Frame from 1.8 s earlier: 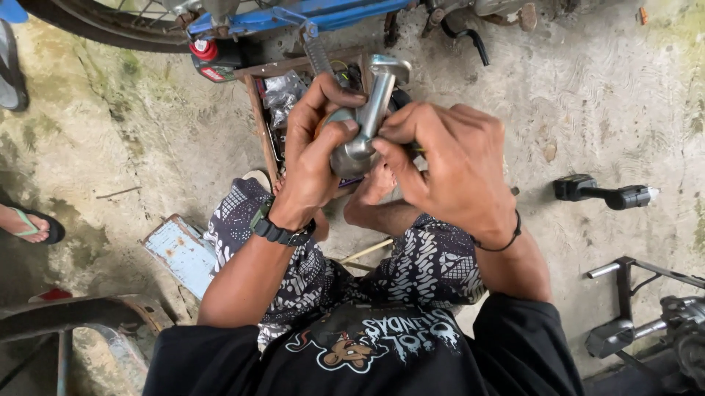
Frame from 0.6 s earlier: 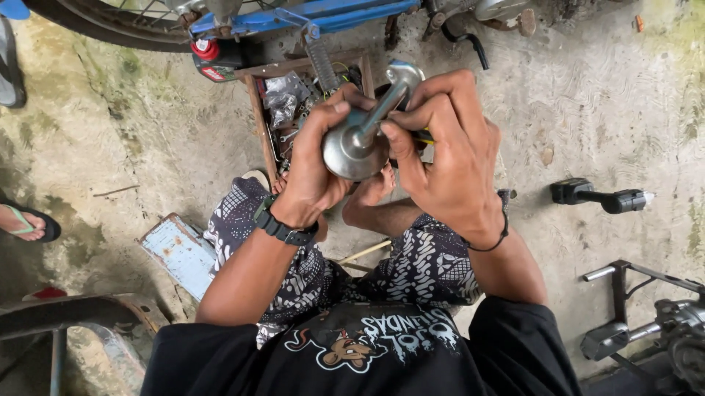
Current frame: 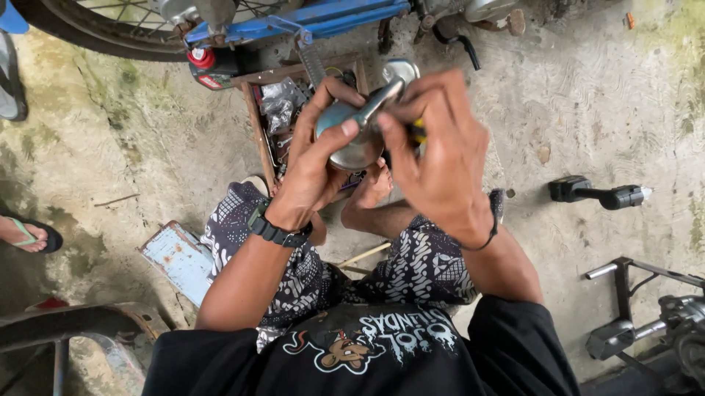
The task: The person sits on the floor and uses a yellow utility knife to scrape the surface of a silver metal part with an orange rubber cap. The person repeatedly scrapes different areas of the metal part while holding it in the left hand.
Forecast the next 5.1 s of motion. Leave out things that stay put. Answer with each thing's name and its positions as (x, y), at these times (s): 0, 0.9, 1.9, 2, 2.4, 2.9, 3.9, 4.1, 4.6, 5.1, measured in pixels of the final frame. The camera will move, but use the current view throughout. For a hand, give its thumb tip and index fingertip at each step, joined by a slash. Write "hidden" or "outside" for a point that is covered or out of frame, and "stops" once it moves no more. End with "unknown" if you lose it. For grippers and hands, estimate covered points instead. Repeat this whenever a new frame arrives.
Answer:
silver metal part with orange cap: (358, 126) (362, 127) (361, 131) (360, 127) (358, 125) (359, 130) (341, 105) (337, 102) (344, 115) (348, 118)
yellow utility knife: (418, 132) (430, 140) (428, 159) (437, 137) (433, 142) (429, 163) (431, 124) (413, 125) (403, 136) (402, 141)
left hand: (357, 124)/(359, 110) (371, 146)/(367, 120) (371, 148)/(364, 118) (372, 146)/(364, 118) (372, 147)/(362, 115) (371, 149)/(359, 112) (306, 85)/(325, 83) (297, 89)/(324, 88) (337, 122)/(335, 102) (334, 125)/(334, 108)
right hand: (385, 114)/(401, 117) (389, 129)/(409, 132) (393, 125)/(413, 131) (396, 121)/(416, 128) (390, 128)/(411, 133) (393, 131)/(411, 130) (410, 125)/(427, 98) (402, 132)/(413, 106) (387, 147)/(395, 121) (388, 148)/(396, 127)

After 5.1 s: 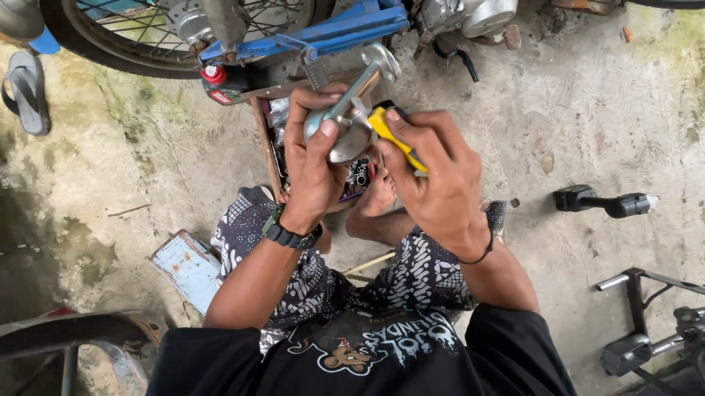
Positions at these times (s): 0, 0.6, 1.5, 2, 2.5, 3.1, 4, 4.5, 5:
silver metal part with orange cap: (345, 118) (343, 121) (338, 126) (331, 123) (336, 126) (345, 128) (337, 127) (333, 126) (336, 132)
yellow utility knife: (395, 139) (398, 137) (383, 154) (389, 150) (384, 147) (396, 139) (373, 151) (373, 146) (401, 133)
left hand: (332, 123)/(332, 110) (329, 128)/(327, 113) (334, 137)/(325, 118) (327, 144)/(317, 122) (327, 141)/(324, 120) (331, 138)/(328, 120) (319, 135)/(316, 121) stops
right hand: (383, 145)/(390, 125) (387, 140)/(395, 121) (381, 154)/(388, 134) (380, 158)/(392, 139) (380, 152)/(391, 136) (379, 152)/(391, 130) (371, 158)/(384, 142) (371, 157)/(383, 140) (389, 135)/(399, 117)

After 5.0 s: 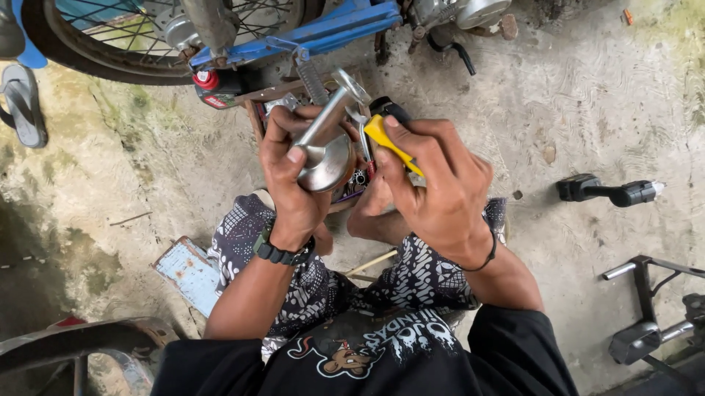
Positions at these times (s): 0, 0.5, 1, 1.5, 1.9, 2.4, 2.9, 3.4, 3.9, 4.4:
silver metal part with orange cap: (326, 145) (330, 149) (335, 149) (334, 125) (341, 125) (345, 127) (342, 131) stops
yellow utility knife: (393, 144) (398, 142) (411, 145) (404, 120) (414, 120) (417, 124) (403, 131) (397, 135) (385, 141) (384, 138)
left hand: (303, 150)/(303, 137) (304, 151)/(304, 139) (307, 150)/(309, 139) (305, 119)/(318, 122) (317, 116)/(329, 117) (323, 118)/(331, 117) (318, 123)/(320, 122) (318, 122)/(322, 125) stops
right hand: (381, 147)/(390, 128) (383, 151)/(391, 133) (404, 151)/(410, 123) (399, 123)/(401, 108) (397, 125)/(410, 111) (401, 128)/(415, 120) (386, 141)/(397, 123) (390, 137)/(396, 122) (384, 142)/(397, 130) (385, 140)/(398, 128)

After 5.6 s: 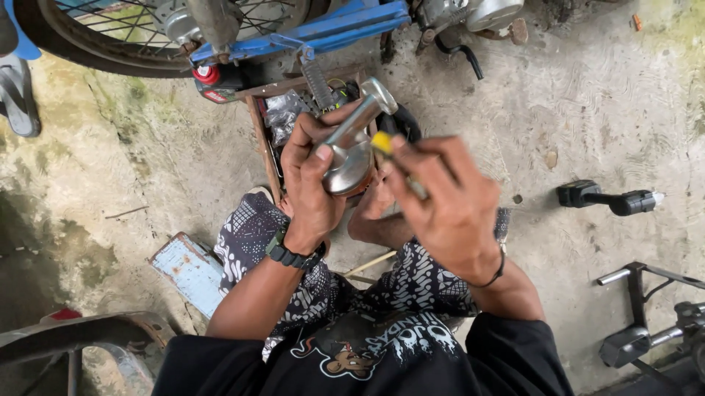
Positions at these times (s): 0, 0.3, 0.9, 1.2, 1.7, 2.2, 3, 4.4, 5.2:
silver metal part with orange cap: (351, 150) (353, 149) (312, 124) (297, 118) (294, 117) (333, 129) (348, 140) (357, 145) (361, 146)
yellow utility knife: (395, 158) (418, 144) (421, 25) (397, 11) (399, 7) (424, 151) (402, 160) (422, 149) (419, 161)
left hand: (328, 148)/(326, 146) (329, 146)/(329, 143) (281, 120)/(287, 110) (261, 113)/(279, 99) (258, 111)/(289, 100) (301, 114)/(311, 125) (321, 126)/(332, 133) (330, 133)/(338, 138) (339, 139)/(342, 142)
right hand: (393, 154)/(407, 148) (395, 151)/(410, 141) (414, 37)/outside (400, 14)/outside (393, 25)/outside (420, 161)/(419, 126) (410, 160)/(408, 147) (414, 160)/(416, 151) (422, 161)/(424, 155)

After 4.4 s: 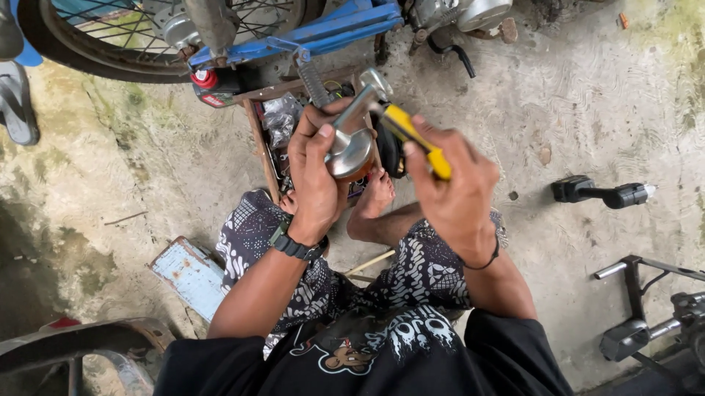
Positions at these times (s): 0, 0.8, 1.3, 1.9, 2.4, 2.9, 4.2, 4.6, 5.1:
silver metal part with orange cap: (352, 137) (356, 138) (359, 139) (355, 144) (356, 147) (357, 150) (351, 152) (354, 154) (356, 160)
yellow utility knife: (415, 140) (413, 151) (430, 143) (419, 167) (440, 159) (450, 162) (427, 179) (434, 181) (433, 189)
left hand: (326, 126)/(333, 131) (335, 130)/(338, 134) (341, 132)/(341, 136) (352, 145)/(348, 140) (357, 154)/(345, 147) (363, 162)/(348, 153) (357, 161)/(346, 152) (362, 165)/(347, 156) (372, 172)/(355, 161)
right hand: (408, 151)/(410, 142) (416, 151)/(417, 145) (423, 150)/(422, 145) (426, 164)/(427, 154) (436, 161)/(442, 146) (437, 170)/(442, 154) (431, 178)/(434, 163) (430, 180)/(435, 165) (438, 185)/(440, 166)

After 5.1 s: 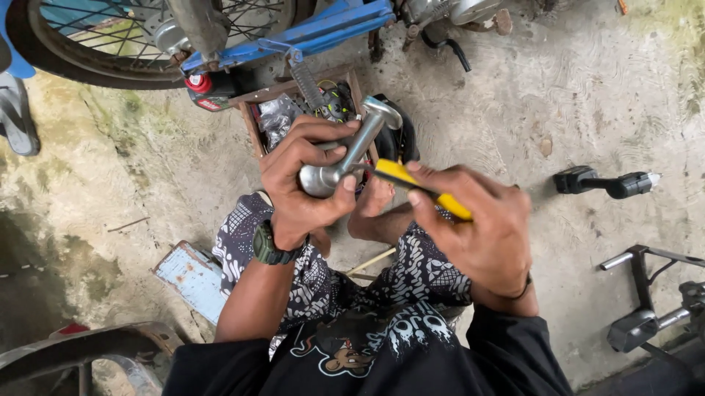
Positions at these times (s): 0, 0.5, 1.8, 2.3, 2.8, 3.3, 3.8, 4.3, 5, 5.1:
silver metal part with orange cap: (340, 162) (338, 162) (316, 141) (354, 144) (364, 140) (395, 154) (352, 135) (358, 141) (350, 131) (354, 130)
yellow utility knife: (421, 188) (434, 173) (454, 118) (418, 127) (395, 150) (436, 122) (454, 115) (449, 123) (439, 127) (443, 124)
left hand: (356, 174)/(340, 163) (355, 175)/(338, 165) (282, 134)/(300, 125) (318, 136)/(330, 132) (319, 133)/(334, 123) (381, 166)/(383, 134) (359, 155)/(317, 92) (336, 171)/(328, 114) (303, 124)/(342, 100) (311, 129)/(352, 107)
right hand: (426, 184)/(427, 165) (428, 179)/(435, 161) (449, 121)/(456, 103) (415, 144)/(416, 114) (401, 159)/(390, 129) (423, 140)/(421, 105) (435, 132)/(426, 117) (420, 136)/(416, 114) (406, 127)/(413, 108) (407, 125)/(414, 110)

